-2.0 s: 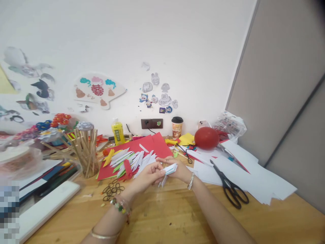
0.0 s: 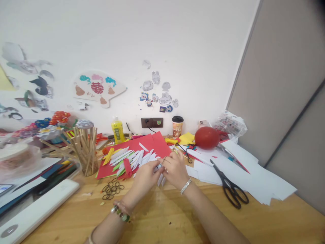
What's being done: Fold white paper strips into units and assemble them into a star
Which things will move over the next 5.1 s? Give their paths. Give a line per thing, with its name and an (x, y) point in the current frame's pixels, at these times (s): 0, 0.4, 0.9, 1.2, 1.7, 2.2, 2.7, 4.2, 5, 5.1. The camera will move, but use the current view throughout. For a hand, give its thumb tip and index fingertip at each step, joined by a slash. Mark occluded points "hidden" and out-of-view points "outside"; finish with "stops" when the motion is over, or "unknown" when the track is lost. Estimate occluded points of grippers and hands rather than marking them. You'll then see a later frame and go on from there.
bundle of folded white paper strips: (160, 166) (162, 166) (164, 168) (165, 166) (167, 167) (167, 163) (163, 168) (162, 168) (150, 161) (153, 161)
left hand: (162, 169)/(162, 170) (164, 167)/(162, 172) (166, 172)/(165, 172) (164, 169)/(166, 159) (166, 172)/(165, 168) (162, 171)/(167, 163) (165, 169)/(163, 169) (166, 170)/(161, 178) (151, 154)/(150, 162) (155, 157)/(152, 163)
right hand: (163, 166)/(157, 159) (167, 167)/(160, 154) (160, 170)/(155, 155) (161, 170)/(156, 161) (161, 176)/(155, 165) (162, 167)/(157, 159) (161, 171)/(159, 171) (164, 170)/(163, 169) (163, 162)/(164, 159) (161, 162)/(162, 160)

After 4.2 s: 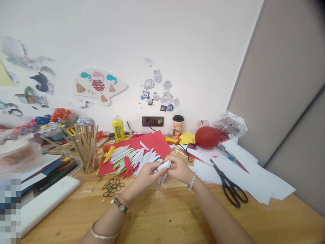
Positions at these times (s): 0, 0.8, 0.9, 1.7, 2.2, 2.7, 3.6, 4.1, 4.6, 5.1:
bundle of folded white paper strips: (163, 167) (151, 159) (154, 159) (166, 159) (166, 158) (167, 155) (164, 157) (164, 158) (159, 161) (160, 162)
left hand: (166, 168)/(162, 176) (152, 153)/(151, 160) (156, 156)/(153, 161) (167, 162)/(165, 170) (167, 162)/(166, 169) (168, 162)/(168, 168) (159, 165)/(163, 161) (160, 167)/(164, 162) (160, 163)/(159, 152) (159, 158)/(161, 160)
right hand: (165, 169)/(164, 167) (164, 161)/(165, 157) (162, 160)/(163, 158) (165, 159)/(162, 157) (165, 159)/(161, 159) (169, 157)/(163, 154) (163, 161)/(169, 148) (164, 161)/(169, 147) (164, 162)/(162, 164) (162, 163)/(162, 163)

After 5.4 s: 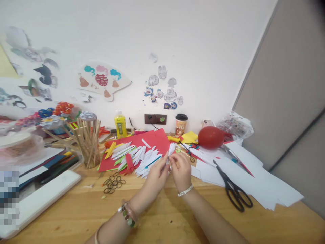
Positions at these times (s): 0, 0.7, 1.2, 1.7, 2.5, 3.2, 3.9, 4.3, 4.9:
bundle of folded white paper strips: (170, 155) (168, 161) (166, 159) (164, 164) stops
left hand: (170, 164)/(174, 160) (167, 165)/(170, 159) (166, 162)/(165, 163) (165, 163)/(165, 173) (164, 165)/(166, 171) (166, 176)/(167, 169) (160, 169)/(162, 158) (160, 169)/(162, 167) (161, 169)/(161, 171)
right hand: (172, 157)/(170, 160) (168, 161)/(167, 167) (171, 155)/(169, 152) (168, 157)/(169, 157) (169, 157)/(166, 156) (165, 171)/(163, 149) (167, 167)/(165, 153) (165, 170)/(165, 165) (166, 170)/(164, 168)

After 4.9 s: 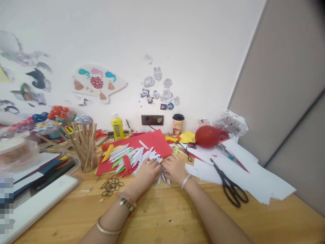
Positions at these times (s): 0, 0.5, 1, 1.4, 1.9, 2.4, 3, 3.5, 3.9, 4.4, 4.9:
bundle of folded white paper strips: (161, 166) (161, 166) (161, 164) (162, 164) (161, 158) (161, 160) (162, 157) (166, 167) (168, 187) (166, 182) (165, 171)
left hand: (159, 170)/(159, 172) (160, 169)/(161, 169) (159, 167)/(161, 169) (160, 167)/(160, 169) (162, 161)/(160, 159) (157, 161)/(159, 162) (152, 161)/(156, 158) (166, 169)/(164, 161) (162, 175)/(168, 172) (161, 175)/(168, 178) (162, 169)/(166, 168)
right hand: (164, 171)/(162, 169) (163, 168)/(162, 166) (164, 164)/(161, 164) (164, 163)/(162, 166) (166, 158)/(164, 154) (167, 157)/(164, 154) (169, 157)/(170, 157) (174, 161)/(171, 157) (171, 174)/(169, 174) (172, 184)/(168, 182) (170, 175)/(171, 175)

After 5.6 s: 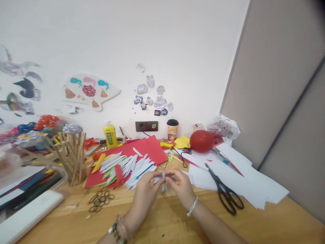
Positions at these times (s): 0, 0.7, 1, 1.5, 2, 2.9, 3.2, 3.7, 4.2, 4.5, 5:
bundle of folded white paper strips: (164, 180) (164, 183) (164, 184) (164, 188) (164, 193) (163, 194) (163, 194) (163, 194) (163, 191) (161, 192) (160, 192)
left hand: (163, 179)/(162, 176) (166, 180)/(164, 177) (166, 181)/(163, 179) (167, 183)/(163, 183) (165, 185)/(161, 187) (163, 189)/(162, 187) (163, 187)/(162, 186) (162, 187)/(162, 190) (159, 184)/(161, 185) (164, 182)/(162, 186) (161, 182)/(159, 184)
right hand: (167, 178)/(165, 176) (166, 179)/(167, 178) (166, 180)/(166, 178) (166, 181)/(169, 181) (163, 184)/(166, 184) (162, 189)/(165, 185) (163, 188)/(164, 186) (162, 191)/(164, 186) (165, 188)/(164, 188) (162, 189)/(161, 189) (161, 189)/(159, 191)

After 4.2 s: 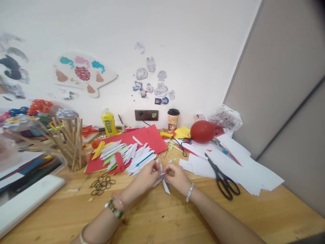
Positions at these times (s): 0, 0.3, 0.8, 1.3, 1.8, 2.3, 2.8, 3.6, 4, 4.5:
bundle of folded white paper strips: (162, 178) (161, 178) (160, 178) (159, 177) (159, 178) (159, 177) (160, 175) (164, 168) (165, 170) (166, 167)
left hand: (159, 171)/(161, 172) (164, 169)/(162, 173) (161, 169)/(159, 171) (160, 169)/(158, 171) (160, 168)/(157, 171) (159, 168)/(157, 170) (161, 167)/(158, 170) (160, 162)/(159, 167) (166, 168)/(167, 165) (165, 168)/(165, 166)
right hand: (165, 175)/(164, 174) (162, 176)/(161, 175) (161, 175)/(159, 177) (162, 176)/(158, 178) (160, 175)/(158, 179) (161, 177)/(159, 179) (162, 174)/(161, 177) (169, 161)/(170, 162) (168, 166)/(169, 165) (168, 165)/(169, 166)

